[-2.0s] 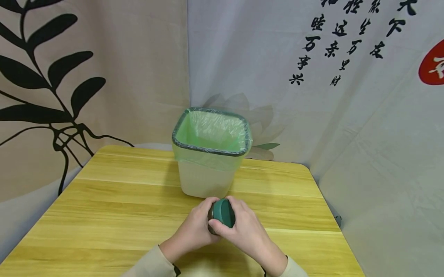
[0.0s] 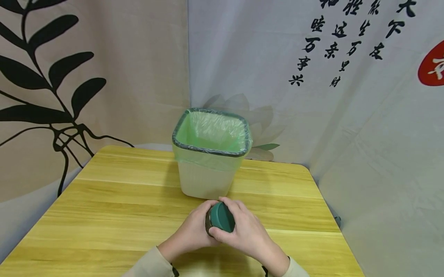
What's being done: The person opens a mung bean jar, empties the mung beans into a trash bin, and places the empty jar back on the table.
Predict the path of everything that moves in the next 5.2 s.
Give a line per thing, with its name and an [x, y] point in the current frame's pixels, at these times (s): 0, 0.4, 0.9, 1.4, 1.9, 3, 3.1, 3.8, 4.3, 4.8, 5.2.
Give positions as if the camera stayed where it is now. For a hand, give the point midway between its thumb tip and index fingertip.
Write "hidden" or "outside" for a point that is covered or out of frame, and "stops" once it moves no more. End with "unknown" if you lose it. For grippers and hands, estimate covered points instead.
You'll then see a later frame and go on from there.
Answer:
glass jar of mung beans: [209, 220] [207, 220] [208, 219] [210, 220] [209, 221] [208, 222] [208, 222] [209, 220] [209, 216] [196, 213] [190, 213]
green jar lid: [222, 217] [221, 218] [221, 217] [224, 217] [223, 218] [222, 219] [223, 220] [224, 216] [235, 208] [253, 201] [275, 196]
left hand: [218, 221] [218, 221] [218, 220] [220, 222] [219, 223] [218, 223] [218, 223] [218, 221] [213, 217] [200, 213] [194, 214]
right hand: [211, 213] [209, 215] [209, 212] [212, 212] [211, 213] [211, 214] [211, 214] [212, 209] [222, 200] [242, 193] [267, 189]

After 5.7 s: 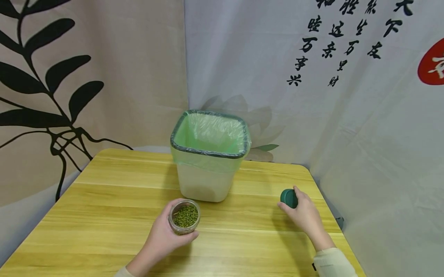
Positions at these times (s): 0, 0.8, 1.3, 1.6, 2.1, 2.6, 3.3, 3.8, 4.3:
right hand: [282, 194] [285, 199] [284, 201] stops

